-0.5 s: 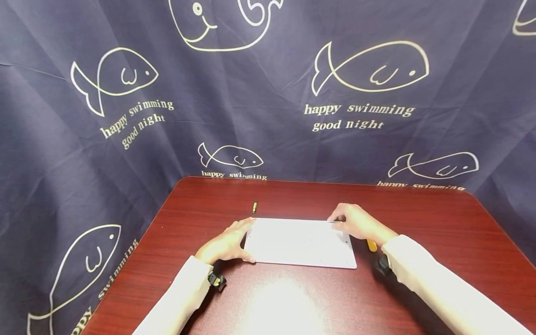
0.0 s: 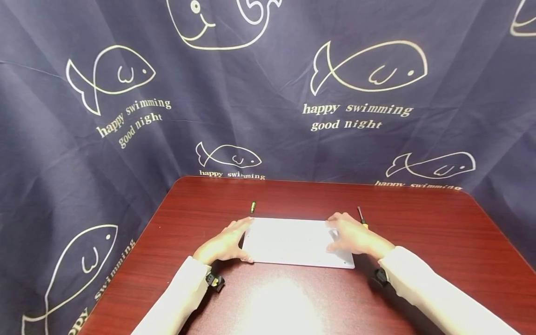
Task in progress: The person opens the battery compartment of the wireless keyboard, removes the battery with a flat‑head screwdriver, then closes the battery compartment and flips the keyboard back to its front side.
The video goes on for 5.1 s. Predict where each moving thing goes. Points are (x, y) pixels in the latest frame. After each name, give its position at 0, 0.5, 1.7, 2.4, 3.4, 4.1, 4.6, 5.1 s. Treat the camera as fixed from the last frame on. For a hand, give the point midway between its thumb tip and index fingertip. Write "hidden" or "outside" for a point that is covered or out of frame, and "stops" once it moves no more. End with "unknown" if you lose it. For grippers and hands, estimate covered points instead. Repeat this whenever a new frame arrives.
white wireless keyboard: (296, 242) (296, 241) (278, 225) (272, 216) (275, 215) (282, 214) (288, 213) (295, 214)
left hand: (259, 241) (259, 241) (241, 195) (252, 179) (263, 182) (276, 187) (284, 193) (294, 203)
right hand: (332, 239) (332, 245) (318, 243) (294, 243) (292, 231) (293, 214) (299, 205) (310, 194)

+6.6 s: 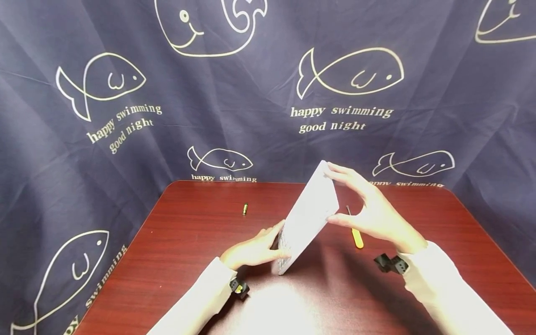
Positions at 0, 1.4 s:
white wireless keyboard: (307, 217) (295, 235)
left hand: (292, 236) (262, 237)
right hand: (331, 198) (343, 239)

